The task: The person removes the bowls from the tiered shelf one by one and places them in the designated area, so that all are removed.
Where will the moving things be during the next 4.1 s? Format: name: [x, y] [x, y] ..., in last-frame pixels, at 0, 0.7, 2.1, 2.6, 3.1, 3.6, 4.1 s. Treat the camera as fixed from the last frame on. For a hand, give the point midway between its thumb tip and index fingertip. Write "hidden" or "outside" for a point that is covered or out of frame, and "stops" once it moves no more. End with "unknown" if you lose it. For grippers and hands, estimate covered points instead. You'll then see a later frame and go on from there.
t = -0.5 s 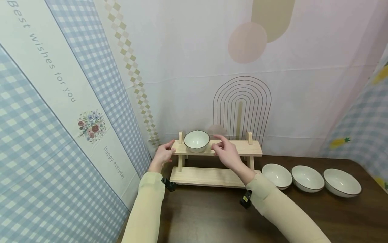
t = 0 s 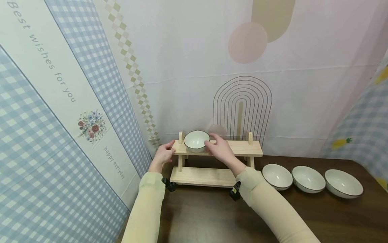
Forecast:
white bowl with dark rim: [197, 141] [197, 141] [204, 142] [216, 144] [228, 145] [247, 150] [295, 157]
right hand: [208, 137] [208, 138] [216, 140] [229, 143] [240, 144] [260, 149] [308, 158]

